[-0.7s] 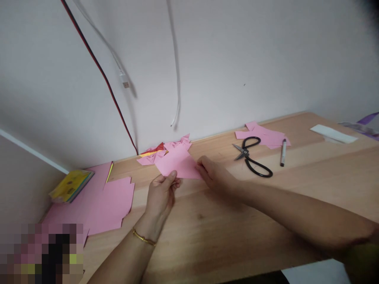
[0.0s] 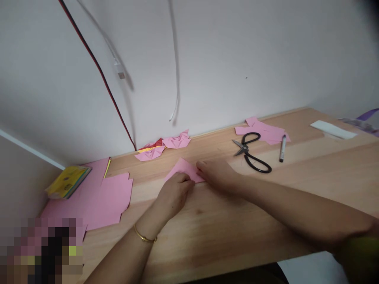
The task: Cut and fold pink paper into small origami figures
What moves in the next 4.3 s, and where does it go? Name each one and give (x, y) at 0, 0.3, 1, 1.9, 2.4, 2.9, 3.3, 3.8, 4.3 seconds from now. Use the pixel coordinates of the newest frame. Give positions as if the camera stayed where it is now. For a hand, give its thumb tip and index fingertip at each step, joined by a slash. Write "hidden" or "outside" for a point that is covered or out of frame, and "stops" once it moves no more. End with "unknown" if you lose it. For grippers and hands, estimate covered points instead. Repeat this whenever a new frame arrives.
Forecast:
folded pink paper piece: (184, 169) (183, 170) (189, 172) (184, 176) (183, 176) (183, 177) (182, 182) (179, 186) (180, 186)
left hand: (191, 186)/(198, 186) (191, 188)/(198, 190) (193, 191)/(198, 192) (197, 194)/(198, 188) (196, 193)/(196, 192) (193, 196)/(191, 200) (179, 208)/(185, 207) (185, 213)/(186, 208) (185, 214)/(186, 206)
right hand: (200, 172)/(203, 173) (202, 182)/(197, 187) (228, 179)/(227, 187) (206, 163)/(208, 158) (203, 166)/(205, 163) (200, 172)/(201, 169) (201, 173)/(202, 169) (198, 176)/(201, 171) (202, 171)/(205, 164)

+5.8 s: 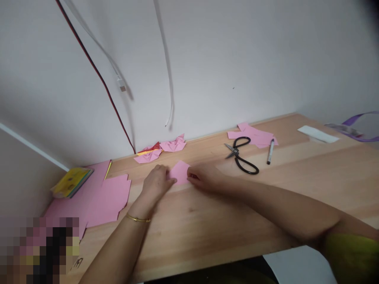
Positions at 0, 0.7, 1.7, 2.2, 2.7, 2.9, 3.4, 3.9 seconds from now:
folded pink paper piece: (180, 173) (180, 165) (186, 173) (185, 169) stops
left hand: (175, 180)/(169, 176) (171, 167)/(168, 158) (174, 180)/(178, 181) (174, 176)/(176, 180) (174, 176)/(169, 183) stops
right hand: (190, 178)/(193, 180) (188, 166)/(189, 165) (199, 173)/(195, 174) (194, 173)/(198, 175) (191, 171)/(196, 172) stops

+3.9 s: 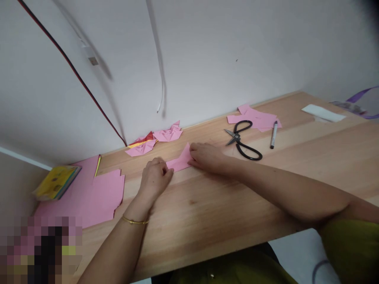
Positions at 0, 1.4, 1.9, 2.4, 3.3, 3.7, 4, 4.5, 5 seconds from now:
left hand: (171, 169)/(167, 176) (174, 174)/(183, 173) (170, 176)/(180, 175) (171, 176)/(177, 178) (178, 176)/(182, 175) (181, 178)/(182, 172) (183, 178)/(185, 176) (181, 178)/(184, 172) (179, 174)/(178, 164)
right hand: (189, 162)/(194, 160) (196, 159)/(186, 161) (200, 166)/(195, 168) (212, 157)/(208, 165) (191, 172)/(184, 174) (196, 175)/(192, 178) (190, 171)/(184, 171) (189, 164)/(183, 163) (203, 146)/(200, 141)

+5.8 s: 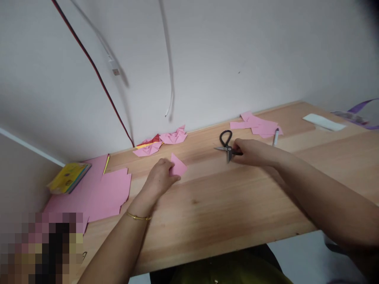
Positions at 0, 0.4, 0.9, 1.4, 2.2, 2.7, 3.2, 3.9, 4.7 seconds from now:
folded pink paper piece: (178, 166) (178, 167) (178, 167) (178, 171) (176, 172) (176, 174) (175, 176) stops
black-handled scissors: (229, 149) (204, 158) (190, 167) (188, 171) (190, 173) (190, 172) (187, 174) (185, 176) (180, 179)
left hand: (178, 177)/(175, 169) (178, 173)/(173, 177) (174, 171)/(182, 162) (173, 172)/(182, 170) (174, 174)/(181, 170) (173, 176)/(182, 169) (173, 176)/(182, 169) (174, 176)/(179, 174) (174, 177)/(176, 176)
right hand: (233, 158)/(235, 153) (213, 164)/(210, 160) (203, 170)/(201, 167) (203, 174)/(197, 170) (202, 176)/(198, 174) (202, 176)/(196, 174) (200, 177)/(196, 175) (199, 178)/(195, 176) (196, 180)/(192, 178)

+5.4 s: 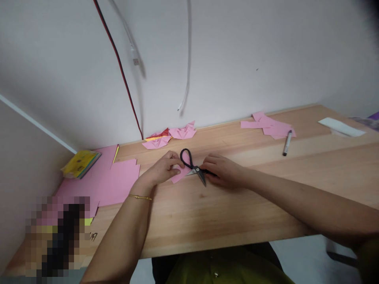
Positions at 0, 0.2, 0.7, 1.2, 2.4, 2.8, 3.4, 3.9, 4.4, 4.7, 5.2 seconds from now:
black-handled scissors: (196, 170) (194, 170) (194, 171) (193, 173) (190, 176) (191, 178) (202, 172) (208, 162) (200, 169) (191, 175) (190, 176)
left hand: (181, 172)/(185, 170) (180, 172)/(185, 170) (179, 172)/(185, 169) (179, 172)/(182, 173) (176, 176)/(180, 176) (175, 175)/(177, 176) (174, 176)/(175, 172) (175, 175)/(172, 176) (177, 175)/(171, 174) (177, 174)/(175, 173) (175, 178)/(180, 176)
right hand: (206, 175)/(201, 172) (204, 176)/(199, 173) (204, 177)/(199, 174) (203, 179)/(197, 176) (201, 182)/(194, 178) (200, 185)/(195, 181) (215, 178)/(207, 175) (217, 168)/(213, 164) (209, 175)/(204, 172) (203, 180)/(197, 177) (202, 181)/(196, 178)

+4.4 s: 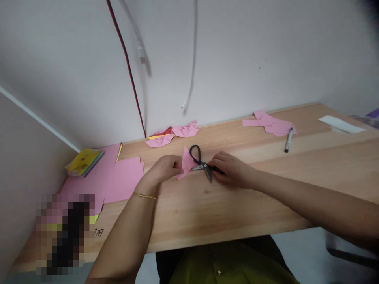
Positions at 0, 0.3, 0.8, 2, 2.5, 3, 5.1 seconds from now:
black-handled scissors: (204, 166) (196, 171) (195, 172) (202, 172) (234, 152) (242, 153) (242, 153)
left hand: (181, 171)/(176, 170) (182, 170)/(179, 170) (180, 174)/(184, 173) (178, 175)/(176, 167) (177, 174)/(176, 170) (184, 169)/(178, 168) (185, 159)/(187, 149)
right hand: (213, 171)/(208, 169) (207, 176)/(202, 173) (206, 177)/(200, 175) (212, 177)/(207, 175) (232, 160)/(230, 157) (194, 172)/(192, 175) (266, 119)/(264, 117)

